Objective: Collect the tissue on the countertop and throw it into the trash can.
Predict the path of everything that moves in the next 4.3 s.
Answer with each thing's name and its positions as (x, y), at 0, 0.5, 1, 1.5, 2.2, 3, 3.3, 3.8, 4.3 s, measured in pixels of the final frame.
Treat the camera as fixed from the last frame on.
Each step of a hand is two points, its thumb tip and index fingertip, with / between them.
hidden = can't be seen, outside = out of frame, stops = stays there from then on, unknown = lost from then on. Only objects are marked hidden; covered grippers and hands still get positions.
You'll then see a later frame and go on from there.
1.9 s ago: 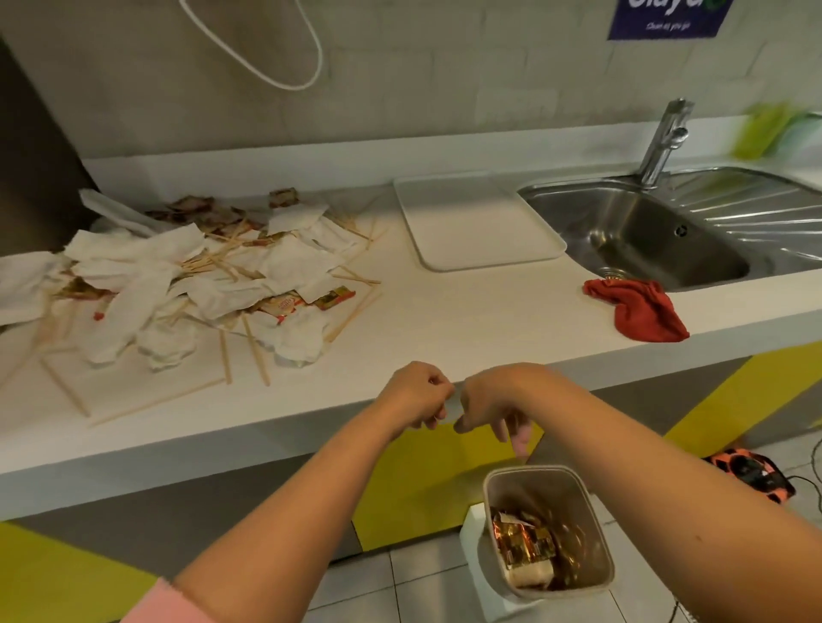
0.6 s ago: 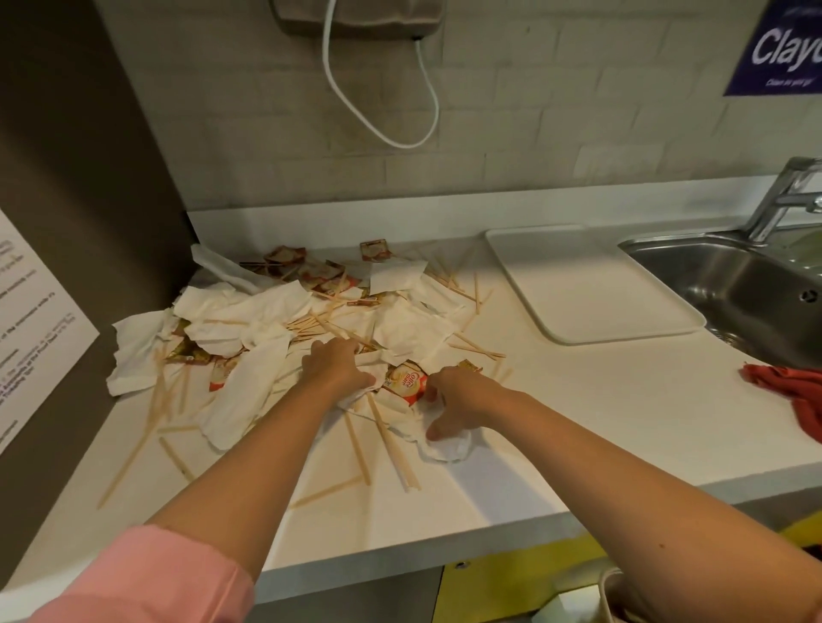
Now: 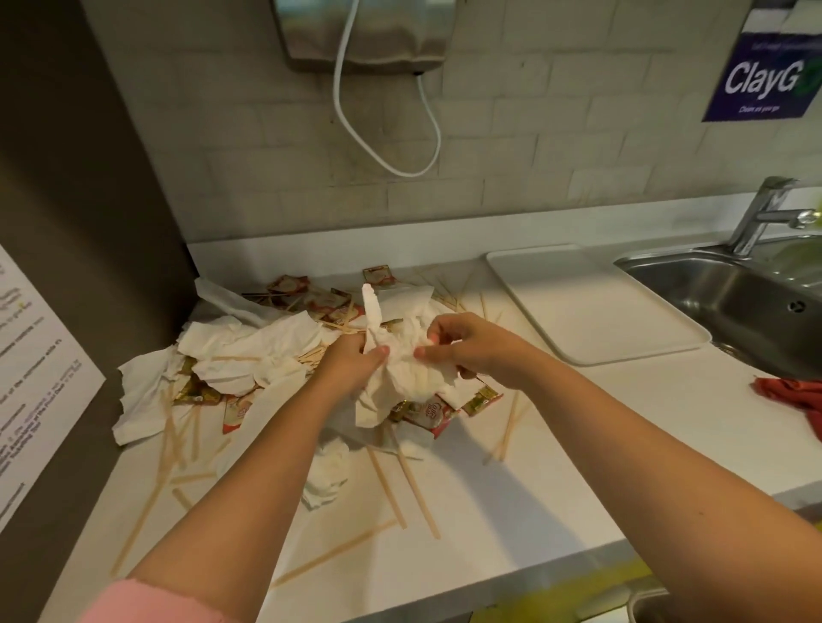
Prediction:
crumpled white tissue bunch: (396, 370) (387, 366) (344, 342) (339, 340) (384, 319) (364, 324) (363, 326) (369, 326) (386, 317)
left hand: (386, 344)/(386, 346) (402, 335)/(409, 337) (339, 317)/(342, 318) (336, 314)/(334, 316) (361, 277)/(386, 288) (348, 297)/(348, 297) (347, 299)/(346, 302) (361, 298)/(358, 297) (350, 294)/(363, 301)
right hand: (413, 353)/(435, 350) (397, 310)/(397, 330) (398, 358)/(406, 325) (401, 340)/(407, 334) (368, 294)/(371, 296) (410, 304)/(421, 299) (409, 278)/(406, 270) (383, 243)/(379, 226) (370, 291)/(366, 275)

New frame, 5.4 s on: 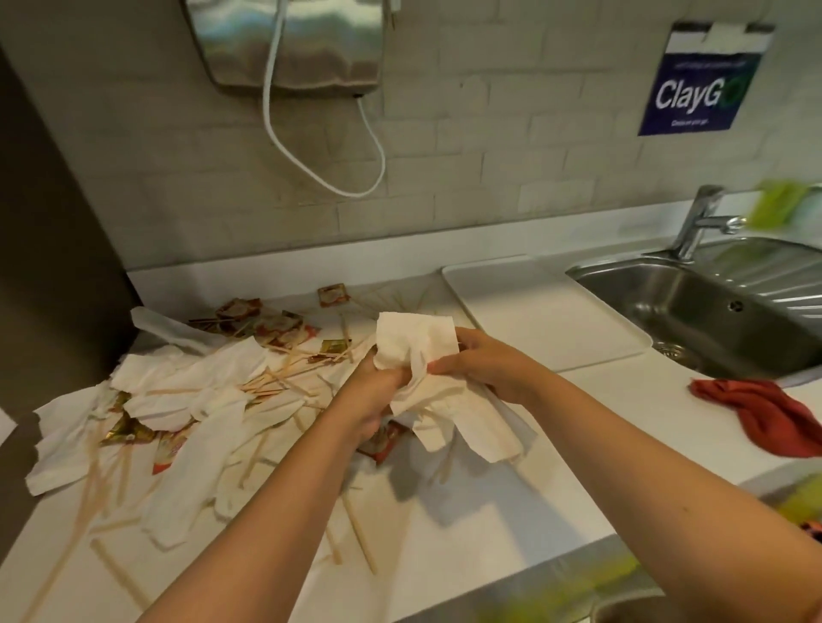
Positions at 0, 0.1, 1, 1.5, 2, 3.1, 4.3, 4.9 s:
crumpled white tissue bunch: (437, 385) (471, 391) outside outside outside outside hidden hidden
crumpled white tissue bunch: (190, 469) (190, 469) (190, 469) (190, 469) (190, 469) (190, 469) (203, 459) (190, 405)
left hand: (422, 368)/(421, 347) (454, 376)/(450, 354) outside/(755, 620) outside outside (548, 481)/(553, 493) (200, 428)/(196, 435) (155, 389)/(170, 386)
right hand: (429, 370)/(418, 345) (457, 377)/(446, 351) outside outside outside (543, 516)/(544, 503) (229, 517)/(244, 479) (241, 394)/(246, 400)

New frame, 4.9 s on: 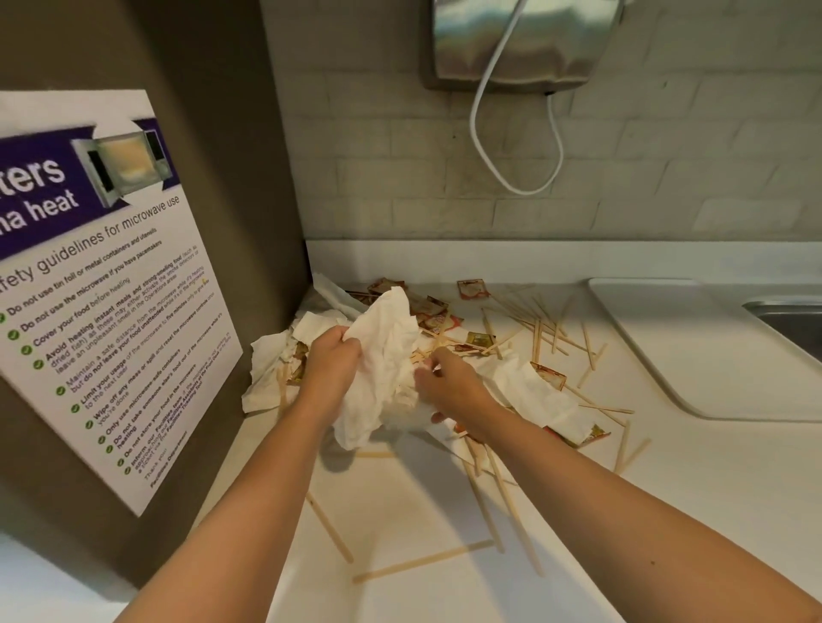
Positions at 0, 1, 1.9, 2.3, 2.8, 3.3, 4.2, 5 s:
crumpled white tissue bunch: (379, 366) (418, 357) (449, 352) (477, 338) (449, 349) (450, 356) (431, 343) (429, 344)
left hand: (352, 346)/(363, 346) (412, 349)/(400, 327) (442, 340)/(419, 305) (450, 308)/(462, 319) (442, 343)/(410, 322) (442, 347)/(401, 322) (398, 344)/(372, 321) (426, 311)/(430, 309)
right hand: (419, 366)/(422, 373) (503, 362)/(522, 346) (490, 309)/(479, 294) (464, 339)/(459, 341) (489, 396)/(501, 387) (493, 317)/(492, 307) (506, 240)/(515, 225) (437, 322)/(420, 333)

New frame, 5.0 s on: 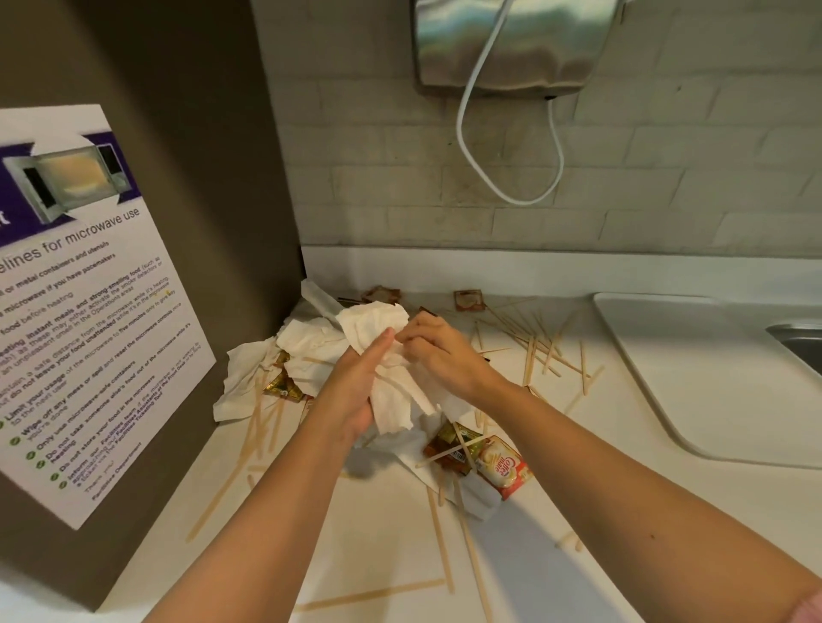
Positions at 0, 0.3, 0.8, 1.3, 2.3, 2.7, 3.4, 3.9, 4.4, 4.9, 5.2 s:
crumpled white tissue bunch: (389, 366) (403, 367) (477, 405) (726, 546) outside outside outside outside outside hidden hidden
long folded white tissue bunch: hidden hidden hidden (396, 424) (396, 424) (396, 424) (396, 424) (396, 424) (396, 424) (396, 424) (399, 405)
left hand: (393, 330)/(403, 326) (407, 345)/(408, 328) (482, 382)/(473, 355) (714, 502)/(697, 467) outside outside outside outside (579, 538)/(596, 549) (406, 420)/(417, 420) (400, 418)/(380, 394)
right hand: (405, 341)/(387, 352) (422, 339)/(415, 329) (492, 389)/(484, 370) (736, 518)/(730, 501) outside outside outside outside (577, 555)/(573, 545) (472, 455)/(470, 458) (448, 437)/(447, 439)

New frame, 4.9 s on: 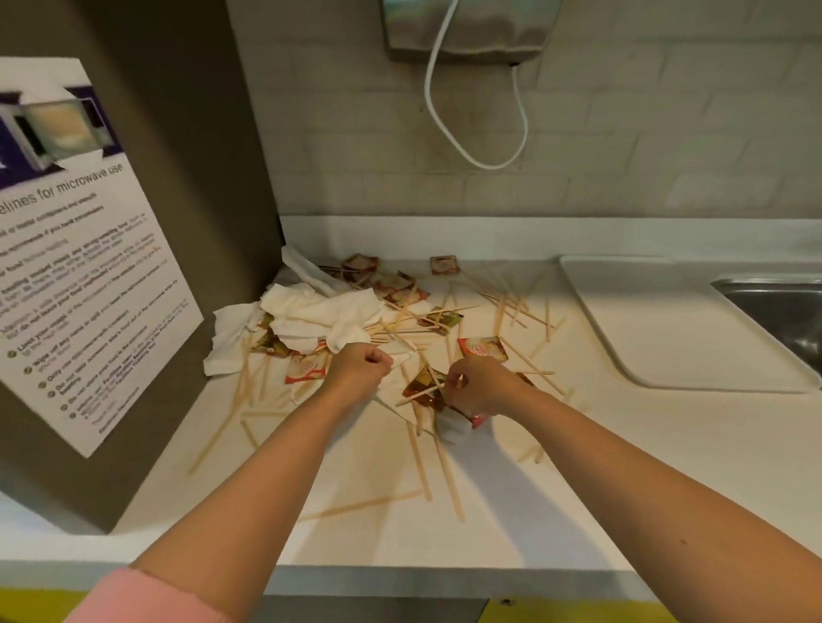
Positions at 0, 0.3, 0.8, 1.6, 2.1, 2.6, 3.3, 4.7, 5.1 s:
long folded white tissue bunch: (389, 356) (380, 355) (385, 358) (337, 329) (350, 319) (394, 309) (413, 299) (394, 292) (378, 270)
left hand: (385, 362)/(395, 362) (381, 366)/(361, 347) (375, 354)/(364, 349) (345, 291)/(336, 290) (321, 291)/(326, 292) (368, 275)/(383, 269) (361, 312)/(362, 311) (331, 267)/(322, 267) (360, 240)/(360, 247)
right hand: (445, 389)/(444, 393) (424, 376)/(423, 379) (396, 377)/(397, 373) (392, 382)/(396, 381) (380, 281)/(381, 267) (387, 281)/(384, 283) (407, 268)/(408, 274) (386, 271)/(381, 279) (379, 248)/(368, 249)

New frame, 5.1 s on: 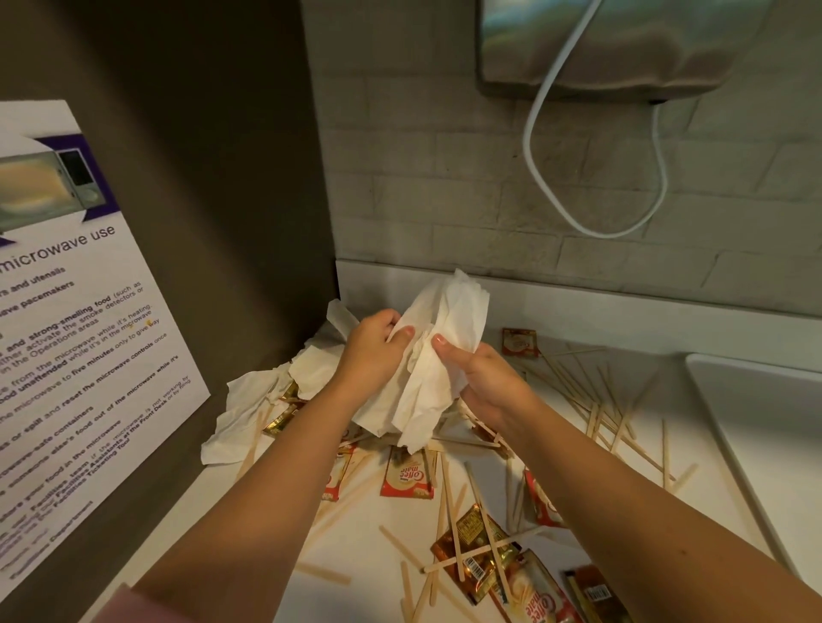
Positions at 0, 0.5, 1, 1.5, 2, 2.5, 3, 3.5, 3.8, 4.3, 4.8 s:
long folded white tissue bunch: (428, 362) (449, 373) (460, 374) (459, 378) (445, 361) (441, 363) (445, 393) (493, 462) (606, 551) outside hidden
left hand: (409, 321)/(409, 329) (377, 332)/(384, 336) (375, 342)/(360, 337) (347, 322)/(345, 315) (329, 266)/(329, 257) (423, 309)/(441, 320) (446, 382)/(433, 335) (495, 449)/(475, 370) (604, 523)/(583, 450) outside unknown
right hand: (431, 339)/(417, 337) (452, 341)/(449, 344) (461, 342)/(469, 344) (458, 345)/(471, 346) (452, 326)/(440, 321) (447, 324)/(433, 316) (444, 346)/(426, 347) (498, 417)/(480, 421) (611, 496)/(586, 495) outside unknown

